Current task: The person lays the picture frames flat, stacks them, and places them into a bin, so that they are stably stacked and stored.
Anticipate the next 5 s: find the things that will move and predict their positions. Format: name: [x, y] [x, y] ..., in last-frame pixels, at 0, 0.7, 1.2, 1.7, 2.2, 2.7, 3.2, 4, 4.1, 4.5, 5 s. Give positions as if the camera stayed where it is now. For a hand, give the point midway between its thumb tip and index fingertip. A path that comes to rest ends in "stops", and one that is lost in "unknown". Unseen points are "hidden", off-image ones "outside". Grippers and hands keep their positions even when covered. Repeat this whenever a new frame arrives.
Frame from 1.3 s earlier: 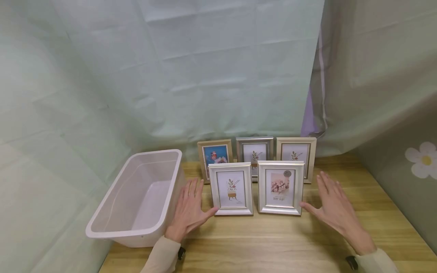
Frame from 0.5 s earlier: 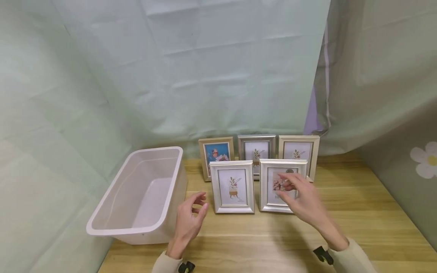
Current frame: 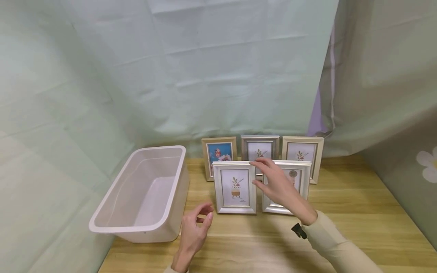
white picture frame with potted plant print: [235, 187] [235, 187] [233, 190] [231, 194] [232, 190] [235, 198] [236, 201] [233, 201] stops
left hand: [205, 210] [202, 211] [201, 211] [196, 209] [188, 203] [198, 200] unknown
right hand: [244, 173] [238, 171] [239, 172] [238, 180] [252, 186] [261, 198] [261, 203] [257, 206] [257, 206] [251, 208] [247, 212]

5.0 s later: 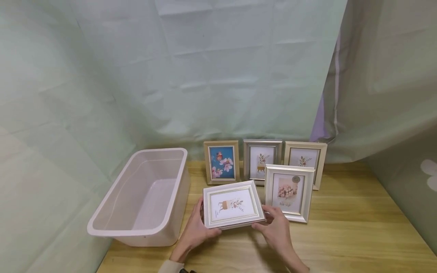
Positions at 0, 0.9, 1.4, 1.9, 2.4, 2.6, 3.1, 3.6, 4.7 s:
left hand: [203, 214] [205, 211] [204, 212] [205, 214] [205, 215] [205, 215] [205, 215] [204, 214] [226, 224]
right hand: [249, 217] [248, 220] [247, 221] [247, 225] [248, 226] [248, 226] [247, 225] [252, 222] [292, 192]

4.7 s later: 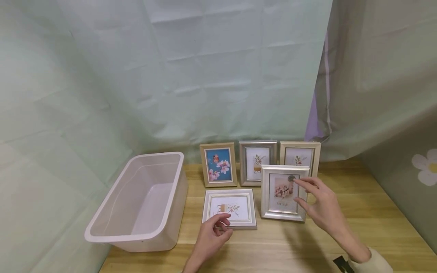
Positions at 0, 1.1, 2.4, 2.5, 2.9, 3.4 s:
white picture frame with pink bouquet print: [284, 193] [284, 193] [285, 193] [285, 192] [284, 187] [280, 183]
left hand: [224, 226] [239, 236] [238, 236] [239, 237] [241, 236] [244, 229]
right hand: [288, 191] [293, 172] [296, 175] [297, 175] [301, 175] [302, 176]

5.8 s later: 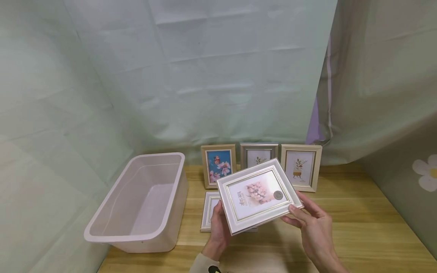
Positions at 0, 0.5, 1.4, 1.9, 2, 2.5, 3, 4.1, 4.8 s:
white picture frame with pink bouquet print: [258, 196] [260, 197] [250, 199] [241, 201] [239, 201] [235, 204] [231, 206] stops
left hand: [221, 197] [219, 197] [219, 212] [210, 212] [209, 212] [205, 213] [204, 213] stops
right hand: [283, 198] [283, 199] [272, 203] [261, 210] [259, 211] [252, 217] [246, 221] [243, 222] [244, 215]

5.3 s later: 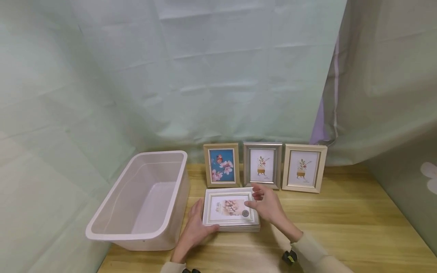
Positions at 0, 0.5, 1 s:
left hand: [203, 212] [207, 213] [216, 221]
right hand: [240, 195] [229, 171] [222, 156]

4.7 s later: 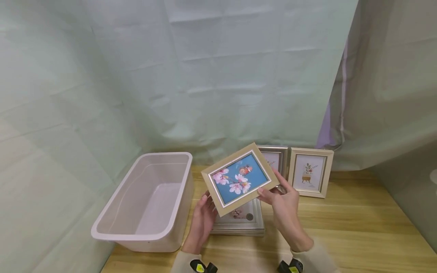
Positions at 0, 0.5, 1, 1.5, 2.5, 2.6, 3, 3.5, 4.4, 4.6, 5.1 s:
wooden picture frame with blue bird and blossom print: [240, 179] [242, 186] [244, 188] [245, 191] [242, 197] [243, 197] [238, 198] [237, 199] [236, 204] stops
left hand: [201, 192] [205, 192] [205, 191] [209, 201] [212, 210] [211, 210] [209, 208] [208, 210] stops
right hand: [260, 179] [264, 188] [265, 190] [265, 192] [257, 202] [256, 203] [254, 207] [253, 211] [250, 215] stops

